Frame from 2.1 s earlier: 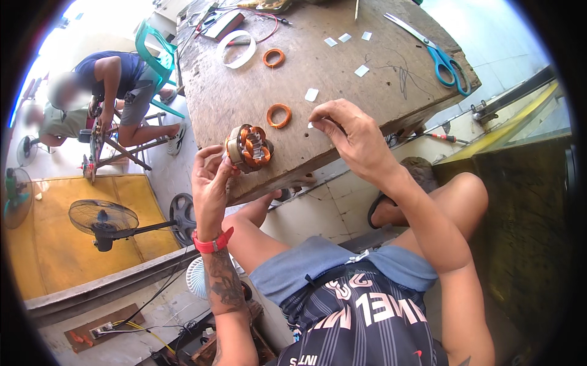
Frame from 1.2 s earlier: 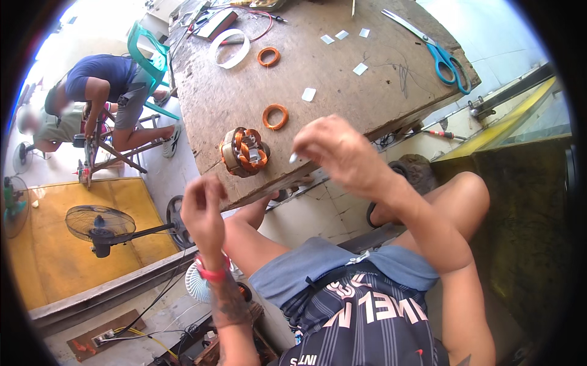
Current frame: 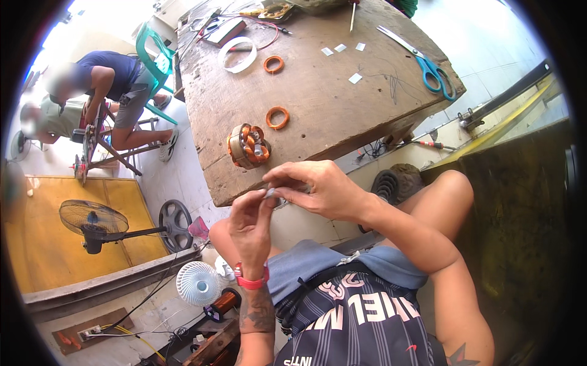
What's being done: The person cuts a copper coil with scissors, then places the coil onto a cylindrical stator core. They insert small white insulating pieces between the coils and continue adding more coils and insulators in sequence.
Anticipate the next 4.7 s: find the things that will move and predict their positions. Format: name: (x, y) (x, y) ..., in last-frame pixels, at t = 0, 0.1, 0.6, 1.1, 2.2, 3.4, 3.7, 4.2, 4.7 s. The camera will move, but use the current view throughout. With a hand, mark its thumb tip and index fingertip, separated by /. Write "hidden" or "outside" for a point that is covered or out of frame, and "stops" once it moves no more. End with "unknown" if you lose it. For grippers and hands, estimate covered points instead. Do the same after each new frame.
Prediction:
copper wire coil: (277, 118) (277, 118) (277, 118) (277, 118) (279, 119) (266, 129) (265, 129) (272, 136) (272, 137)
small white insulating piece: (271, 193) (241, 181) hidden hidden hidden hidden hidden hidden hidden
left hand: (263, 200)/(254, 191) (243, 190)/(234, 182) (231, 150)/(227, 141) (234, 159)/(231, 144) (269, 119)/(275, 103) (257, 128)/(258, 119) (258, 125)/(256, 114) (218, 171)/(222, 164) (232, 162)/(236, 151)
right hand: (280, 191)/(271, 175) (285, 175)/(274, 156) (282, 149)/(261, 136) (288, 136)/(281, 122) (285, 121)/(282, 121) (269, 144)/(267, 135) (274, 140)/(267, 132) (279, 151)/(275, 138) (280, 153)/(276, 140)

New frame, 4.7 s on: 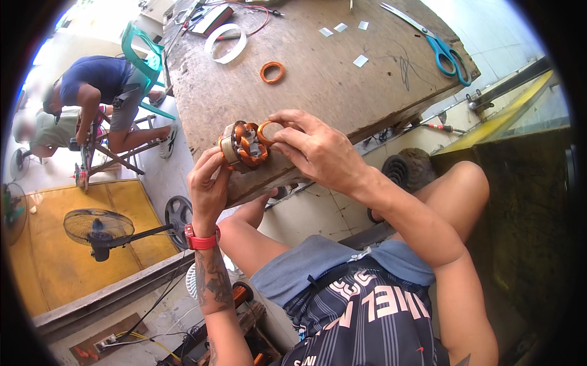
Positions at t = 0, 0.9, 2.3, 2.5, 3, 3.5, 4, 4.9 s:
copper wire coil: (270, 133) (256, 144) (247, 146) hidden hidden hidden hidden hidden
left hand: (229, 162)/(232, 150) (234, 161)/(239, 143) (229, 168)/(230, 150) (233, 168)/(230, 150) (229, 168)/(230, 151) (226, 163)/(225, 145) (238, 152)/(239, 133) (218, 154)/(215, 139)
right hand: (280, 150)/(275, 136) (281, 151)/(268, 140) (269, 160)/(258, 148) (263, 157)/(255, 148) (273, 156)/(261, 144) (264, 144)/(261, 135) (259, 144)/(255, 133) (297, 111)/(308, 95)

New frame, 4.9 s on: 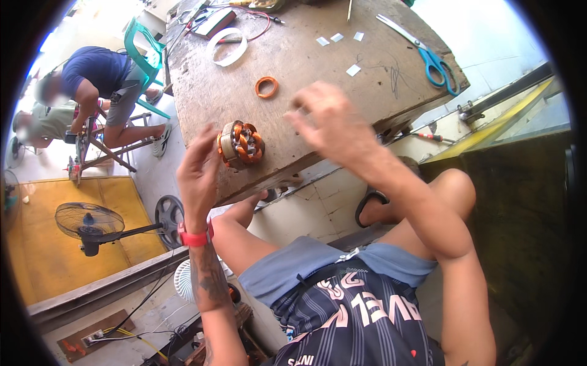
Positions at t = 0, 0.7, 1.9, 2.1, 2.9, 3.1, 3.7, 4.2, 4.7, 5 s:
small white insulating piece: (353, 70) (337, 71) (295, 174) (291, 180) (287, 190) (288, 188) (255, 197) hidden hidden hidden
small white insulating piece: (323, 41) (380, 110) hidden hidden hidden hidden (268, 199) hidden hidden hidden
left hand: (213, 153)/(211, 138) (348, 88)/(335, 72) (295, 181)/(288, 162) (289, 187)/(281, 168) (289, 198)/(279, 184) (287, 198)/(278, 185) (251, 201)/(241, 189) (253, 177)/(233, 159) (256, 174)/(235, 161) (252, 174)/(232, 154)
right hand: (291, 115)/(302, 101) (387, 117)/(387, 106) (305, 173)/(298, 163) (303, 185)/(297, 169) (300, 191)/(295, 180) (298, 189)/(293, 177) (289, 196)/(283, 186) (260, 140)/(273, 129) (261, 147)/(260, 133) (270, 140)/(268, 131)

